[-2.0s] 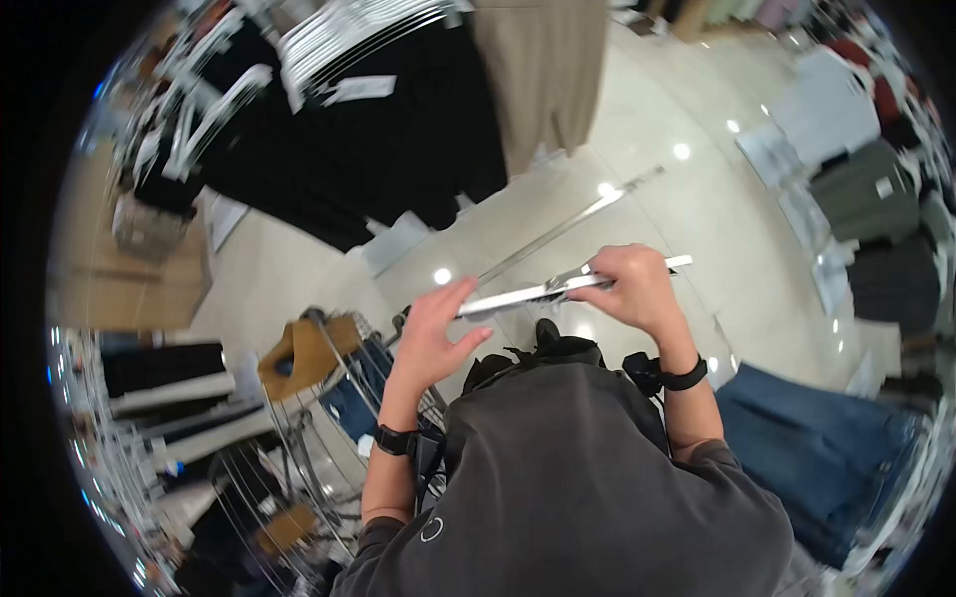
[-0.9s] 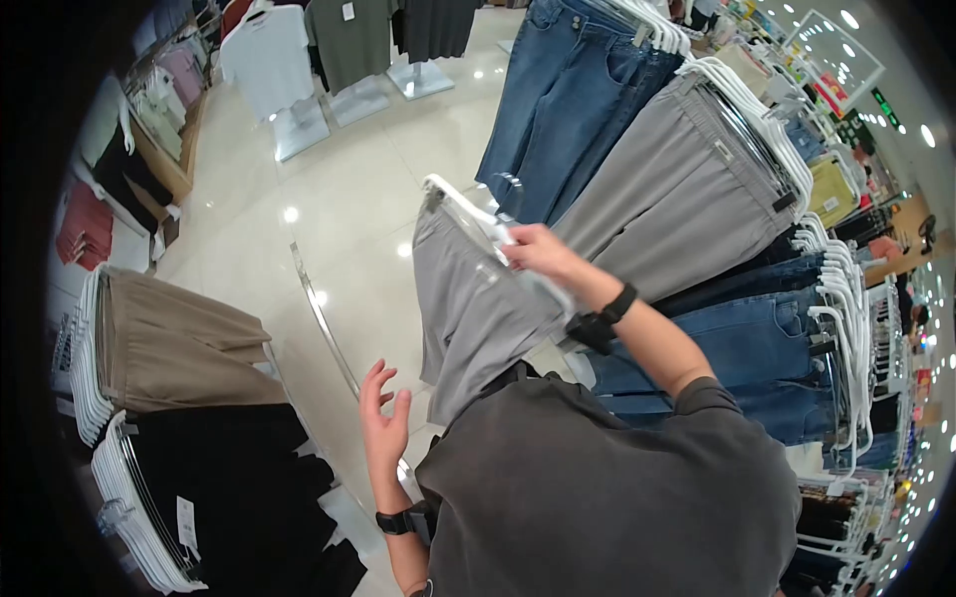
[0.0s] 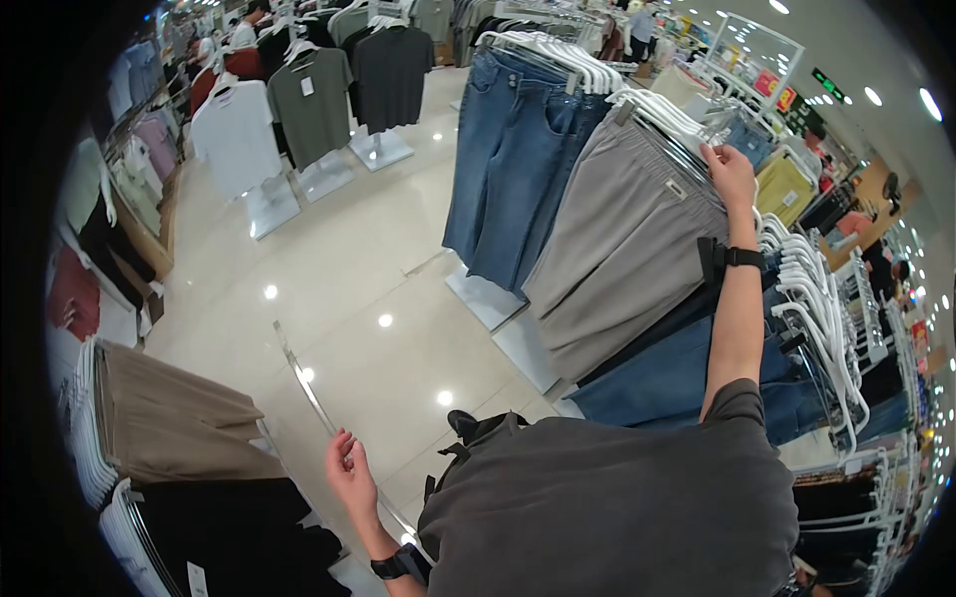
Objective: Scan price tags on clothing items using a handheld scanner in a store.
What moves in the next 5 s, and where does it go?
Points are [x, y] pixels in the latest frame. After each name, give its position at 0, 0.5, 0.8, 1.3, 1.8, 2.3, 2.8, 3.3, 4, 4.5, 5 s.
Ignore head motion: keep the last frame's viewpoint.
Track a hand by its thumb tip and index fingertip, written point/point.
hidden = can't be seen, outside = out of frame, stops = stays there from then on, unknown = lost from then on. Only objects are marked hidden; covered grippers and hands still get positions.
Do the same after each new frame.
gray trousers on white hanger: [627, 239] [608, 241] [594, 256] [576, 280] hidden hidden hidden hidden hidden hidden hidden
left hand: [355, 445]/[347, 435] [355, 477]/[346, 469] [349, 488]/[340, 481] [345, 545]/[336, 540] outside outside outside outside stops
right hand: [703, 145]/[711, 155] [690, 140]/[702, 149] [694, 145]/[709, 141] [555, 205]/[561, 199] [329, 431]/[323, 422] [323, 567]/[319, 566] outside unknown

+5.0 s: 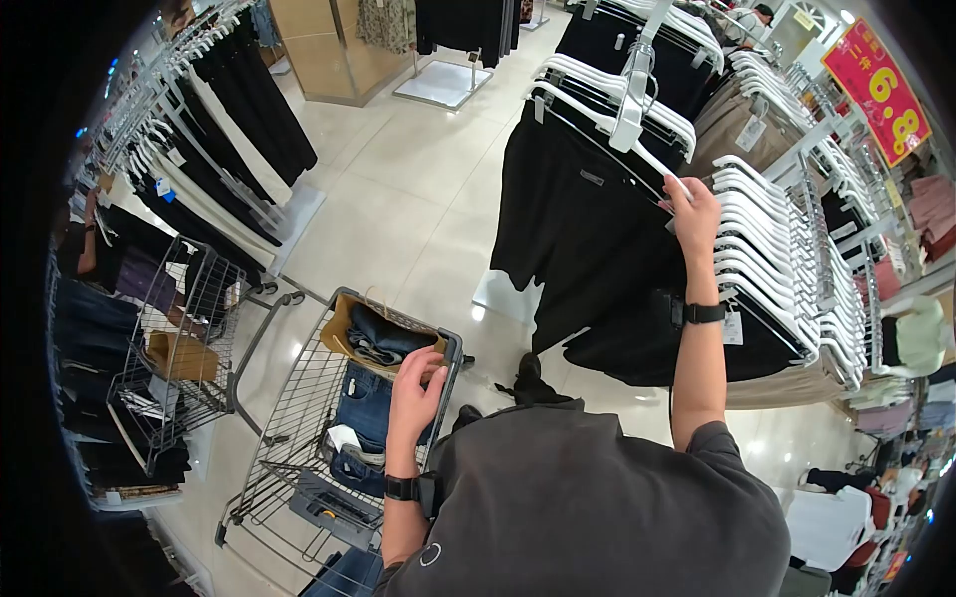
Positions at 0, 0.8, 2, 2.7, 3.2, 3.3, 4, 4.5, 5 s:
black trousers on white hanger: [580, 224] [584, 383] [588, 432] [586, 392] [592, 370] [592, 371] [596, 379] [612, 399] [593, 397]
left hand: [443, 371]/[439, 358] [490, 386]/[455, 310] [600, 506]/[597, 482] [555, 377]/[553, 380] [580, 328]/[570, 335] [579, 320]/[570, 328] [571, 324]/[564, 335] [625, 478]/[609, 443] [650, 494]/[634, 468]
right hand: [668, 177]/[669, 186] [703, 406]/[703, 406] [730, 495]/[726, 467] [736, 465]/[712, 464] [683, 451]/[661, 450] [677, 452]/[655, 451] [684, 451]/[666, 447] [737, 466]/[724, 475] [716, 436]/[697, 437]

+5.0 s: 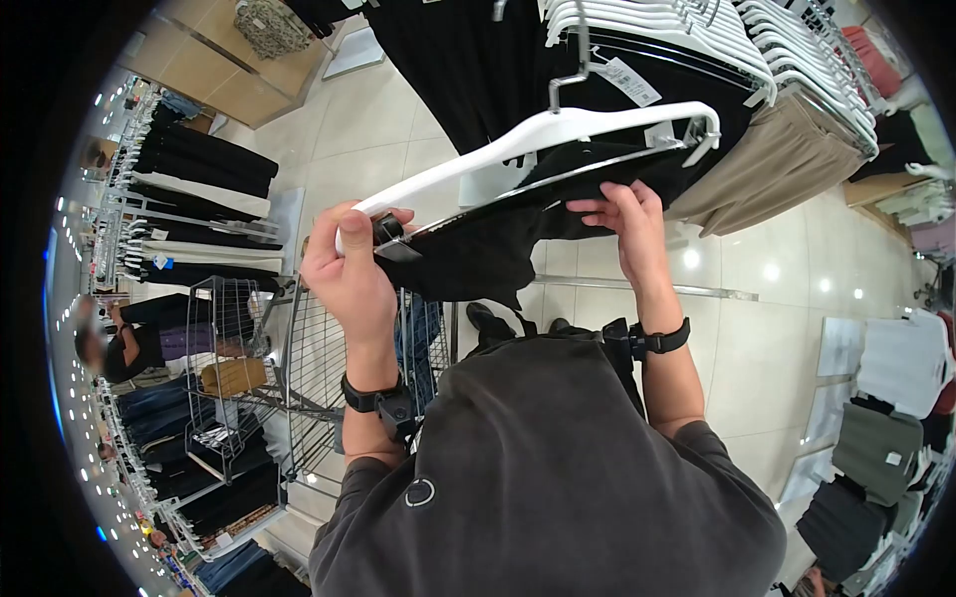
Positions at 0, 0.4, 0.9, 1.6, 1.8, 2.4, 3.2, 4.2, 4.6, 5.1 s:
black trousers on white hanger: [515, 216] [540, 218] [537, 228] [520, 230] [555, 228] [548, 230] [561, 243] [532, 248] [535, 244] [552, 243]
left hand: [348, 210]/[374, 204] [348, 191]/[377, 199] [351, 199]/[382, 212] [362, 221]/[387, 217] [405, 233]/[422, 227] [393, 230]/[420, 228] [393, 246]/[417, 240] [372, 246]/[397, 251] [369, 240]/[398, 242] [399, 244]/[431, 251]
right hand: [609, 177]/[594, 191] [622, 218]/[617, 205] [630, 231]/[616, 223] [576, 209]/[569, 207] [517, 235]/[497, 241] [512, 272]/[499, 254] [532, 267]/[499, 258] [633, 212]/[625, 187] [634, 212]/[632, 193] [634, 210]/[646, 211]

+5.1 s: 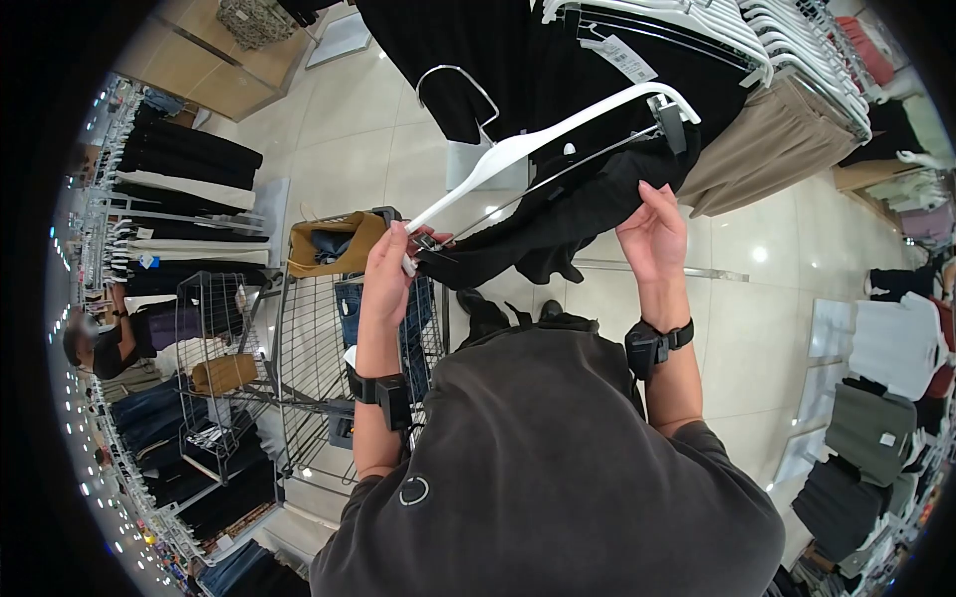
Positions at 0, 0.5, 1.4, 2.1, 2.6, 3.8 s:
black trousers on white hanger: [556, 216] [569, 213] [548, 206] [540, 188] [480, 179] [459, 144]
left hand: [395, 221]/[428, 229] [468, 234]/[497, 228] [462, 215]/[461, 214] [402, 198]/[404, 195] [300, 186]/[309, 188] [269, 164]/[280, 163]
right hand: [639, 183]/[651, 184] [598, 195]/[597, 168] [595, 200]/[588, 169] [589, 216]/[591, 195] [606, 239]/[609, 231] [601, 260]/[600, 272]

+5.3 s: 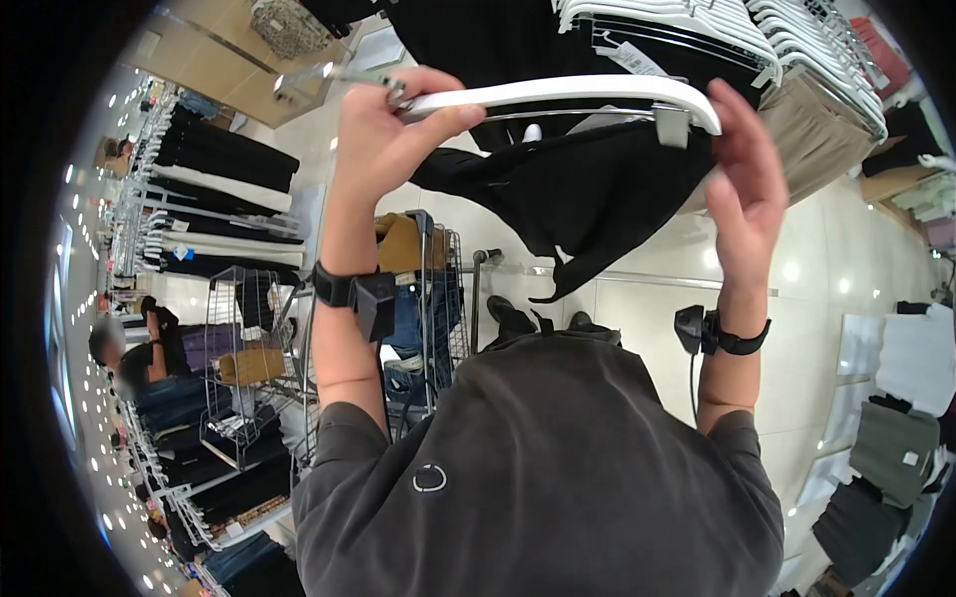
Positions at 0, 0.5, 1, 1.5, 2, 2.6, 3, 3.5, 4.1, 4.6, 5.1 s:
black trousers on white hanger: [568, 179] [531, 214] [548, 168] [568, 144] [603, 155] [660, 118] [674, 122] [696, 115] [688, 105] [680, 102] [725, 92]
left hand: [476, 110]/[464, 99] [556, 152]/[531, 130] [455, 191]/[369, 140] [495, 230]/[492, 210] [498, 237]/[501, 217] [523, 249]/[523, 232] [512, 243]/[515, 233] [511, 259]/[509, 257] [490, 246]/[499, 262] [491, 256]/[501, 258] [509, 298]/[507, 286]
right hand: [714, 187]/[709, 90] [584, 148]/[590, 125] [694, 119]/[704, 100] [784, 80]/[787, 60] [826, 86]/[831, 67] unknown

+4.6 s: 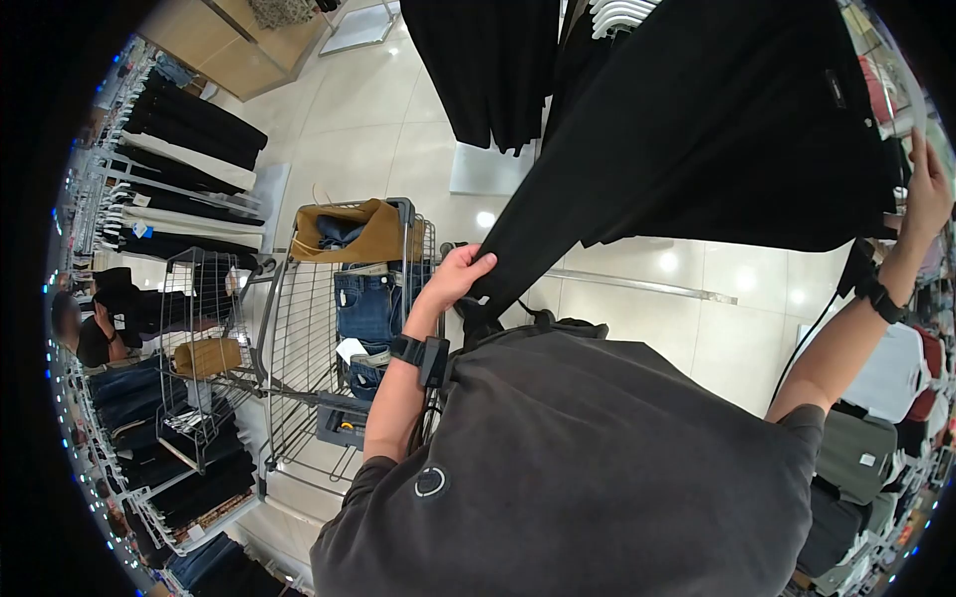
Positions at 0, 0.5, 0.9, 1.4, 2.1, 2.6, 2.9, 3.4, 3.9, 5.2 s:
black trousers on white hanger: [717, 134] [757, 133] [769, 136] [762, 137] [755, 143] [757, 143] [758, 150] [755, 143] [746, 140] [603, 225]
left hand: [493, 254]/[501, 257] [505, 299]/[501, 285] [481, 283]/[478, 267] [459, 279]/[454, 274] [461, 269]/[468, 266] [495, 257]/[504, 230] [497, 257]/[511, 232] [485, 246]/[500, 221] [484, 249]/[497, 225] [534, 232]/[531, 204]

